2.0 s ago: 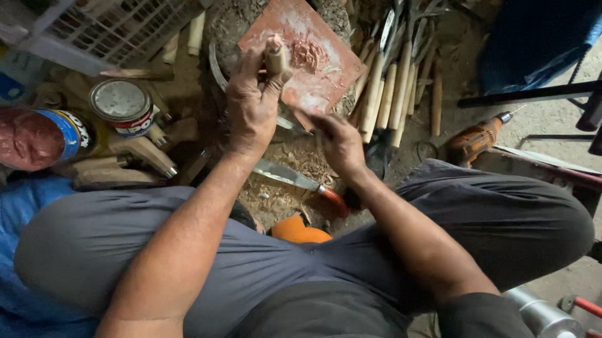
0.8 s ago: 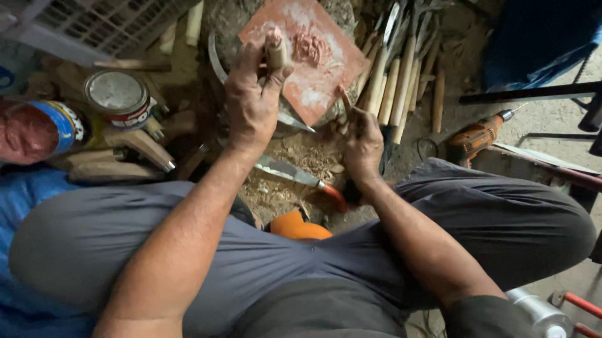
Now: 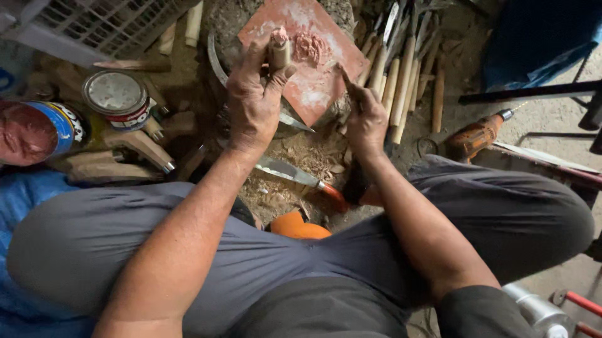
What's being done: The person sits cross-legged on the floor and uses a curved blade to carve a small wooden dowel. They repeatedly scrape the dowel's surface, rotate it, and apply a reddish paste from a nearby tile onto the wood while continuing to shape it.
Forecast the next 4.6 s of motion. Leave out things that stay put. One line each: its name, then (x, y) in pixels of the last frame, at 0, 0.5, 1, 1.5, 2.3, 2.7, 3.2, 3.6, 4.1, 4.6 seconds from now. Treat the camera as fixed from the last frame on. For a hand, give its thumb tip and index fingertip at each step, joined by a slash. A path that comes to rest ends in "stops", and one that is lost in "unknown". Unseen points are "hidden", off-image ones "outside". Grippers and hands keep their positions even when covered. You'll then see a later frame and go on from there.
wooden dowel handle: (278, 54) (282, 56) (284, 53) (308, 63) (305, 64) (306, 61) (234, 29) (212, 39) (225, 55) (253, 75)
flat wooden paste stick: (349, 84) (360, 90) (356, 72) (358, 71) (355, 83) (375, 71) (322, 82) (302, 78) (313, 78) (313, 78)
curved sickle blade: (223, 79) (223, 79) (223, 79) (223, 79) (223, 79) (223, 79) (223, 79) (223, 79) (223, 79) (280, 92)
left hand: (295, 65)/(277, 36) (297, 68)/(283, 33) (297, 64)/(283, 27) (308, 79)/(308, 26) (311, 76)/(312, 41) (302, 65)/(303, 29) (234, 34)/outside (208, 36)/outside (226, 48)/(227, 16) (261, 67)/(264, 48)
right hand: (353, 99)/(352, 86) (356, 97)/(354, 83) (355, 96)/(358, 71) (360, 97)/(362, 71) (364, 100)/(363, 79) (381, 84)/(376, 70) (331, 91)/(329, 73) (319, 80)/(318, 69) (287, 121)/(275, 94) (328, 69)/(320, 70)

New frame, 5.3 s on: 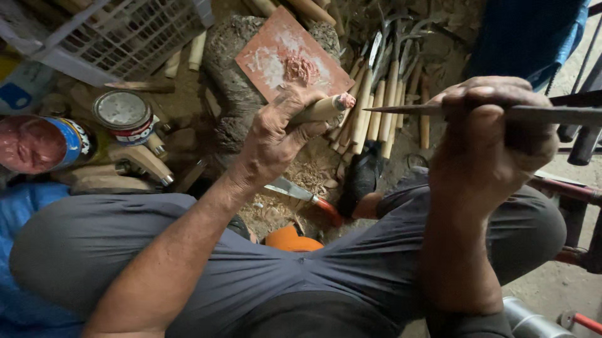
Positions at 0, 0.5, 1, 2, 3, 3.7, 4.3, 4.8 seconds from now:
wooden dowel handle: (318, 111) (327, 116) (334, 124) (337, 123) (320, 129) (327, 127) (331, 125) (323, 124)
curved sickle blade: (536, 114) (502, 87) (494, 114) (497, 98) (474, 114) (463, 124) (477, 140) (433, 133)
left hand: (326, 128)/(326, 96) (333, 136)/(337, 103) (335, 139)/(344, 110) (332, 143)/(344, 115) (323, 145)/(336, 118) (327, 141)/(339, 115) (328, 135)/(336, 110) (330, 143)/(330, 109)
right hand: (488, 111)/(477, 104) (458, 109)/(456, 102) (453, 130)/(453, 121) (481, 111)/(472, 104) (484, 121)/(471, 114) (484, 123)/(474, 109) (505, 117)/(488, 111) (452, 121)/(447, 116)

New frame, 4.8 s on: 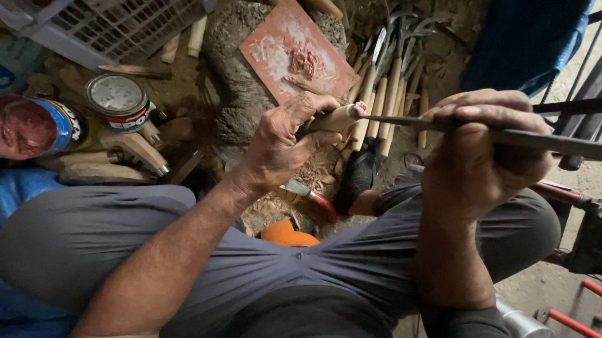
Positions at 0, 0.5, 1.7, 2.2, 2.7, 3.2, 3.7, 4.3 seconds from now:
curved sickle blade: (522, 139) (511, 126) (509, 108) (514, 114) (512, 114) (509, 114) (508, 113) (514, 117)
left hand: (340, 139)/(343, 104) (332, 138)/(337, 106) (328, 129)/(336, 108) stops
right hand: (475, 122)/(469, 117) (450, 118)/(451, 112) (478, 102)/(461, 96) (480, 111)/(463, 105) (481, 110)/(463, 102) (480, 110)/(463, 102) stops

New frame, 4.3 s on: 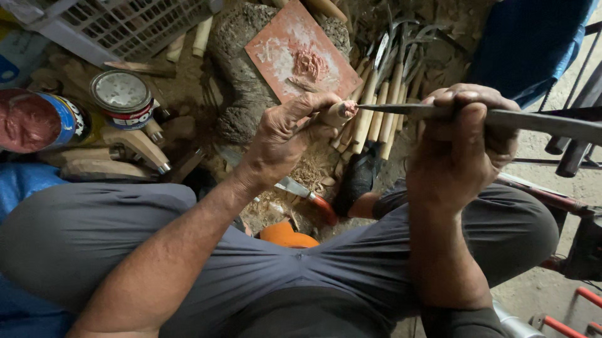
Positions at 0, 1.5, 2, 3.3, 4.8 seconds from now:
wooden dowel handle: (335, 114) (337, 122) (340, 122) (330, 135) (302, 86)
curved sickle blade: (515, 120) (525, 125) (528, 126) (509, 122) (545, 132)
left hand: (333, 131)/(343, 100) (333, 133)/(347, 106) (333, 133)/(347, 104) (338, 140)/(344, 103) (303, 93)/(311, 59)
right hand: (479, 114)/(466, 110) (475, 120)/(471, 114) (484, 114)/(475, 116) (472, 118)/(463, 113) (495, 124)/(504, 111)

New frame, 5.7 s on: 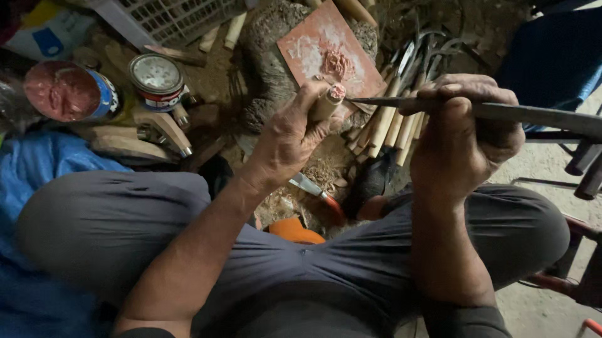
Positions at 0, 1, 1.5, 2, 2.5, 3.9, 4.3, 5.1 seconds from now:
curved sickle blade: (508, 113) (499, 120) (501, 127) (500, 135) (502, 139) (501, 160) (509, 151) (490, 137)
right hand: (463, 106)/(460, 100) (465, 108)/(464, 103) (459, 115)/(463, 104) (460, 123)/(467, 110) (459, 124)/(462, 113) (462, 151)/(456, 133) (469, 141)/(463, 122) (441, 118)/(445, 112)

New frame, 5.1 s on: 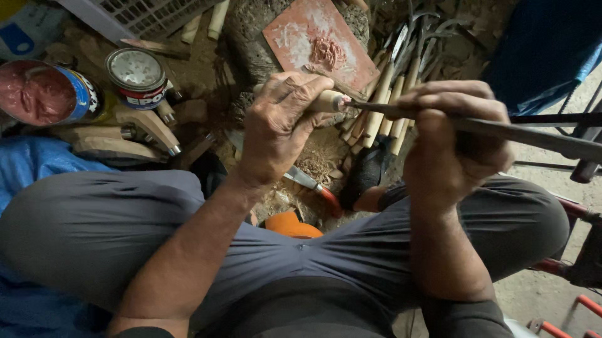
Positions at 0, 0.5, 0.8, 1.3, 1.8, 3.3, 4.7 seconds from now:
wooden dowel handle: (320, 100) (326, 104) (326, 102) (327, 102) (323, 94) (306, 81) (305, 70)
curved sickle blade: (489, 130) (506, 127) (512, 122) (507, 108) (569, 125) (478, 61) (397, 72)
left hand: (332, 112)/(330, 79) (339, 118)/(339, 82) (339, 120)/(341, 83) (336, 117)/(338, 78) (329, 106)/(331, 84) (306, 86)/(310, 60) (308, 78)/(305, 46)
right hand: (437, 110)/(441, 103) (460, 116)/(461, 105) (464, 111)/(466, 100) (465, 100)/(462, 97) (511, 100)/(508, 96) (433, 50)/(433, 48) (377, 56)/(373, 57)

